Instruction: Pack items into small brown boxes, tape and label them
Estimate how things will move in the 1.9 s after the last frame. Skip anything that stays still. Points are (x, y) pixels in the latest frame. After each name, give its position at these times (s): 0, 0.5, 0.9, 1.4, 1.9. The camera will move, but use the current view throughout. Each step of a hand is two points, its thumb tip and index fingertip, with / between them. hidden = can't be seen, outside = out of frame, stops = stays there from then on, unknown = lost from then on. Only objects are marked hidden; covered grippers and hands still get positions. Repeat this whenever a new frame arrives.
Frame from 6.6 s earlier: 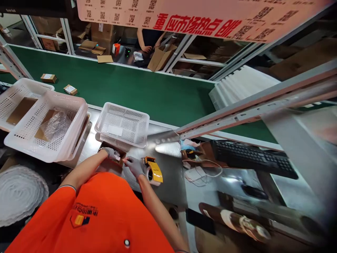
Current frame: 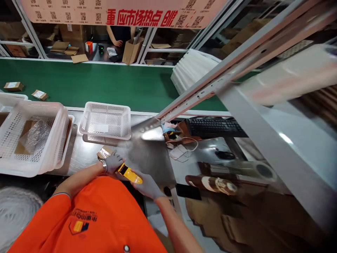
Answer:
yellow tape dispenser: (130, 174) (138, 167) (111, 160) (121, 165) (119, 164)
left hand: (117, 173)/(125, 161) (103, 165)/(108, 151) unknown
right hand: (134, 183)/(130, 172) (140, 176)/(133, 162) (114, 167)/(110, 157) (125, 170)/(119, 160) (122, 168)/(117, 162)

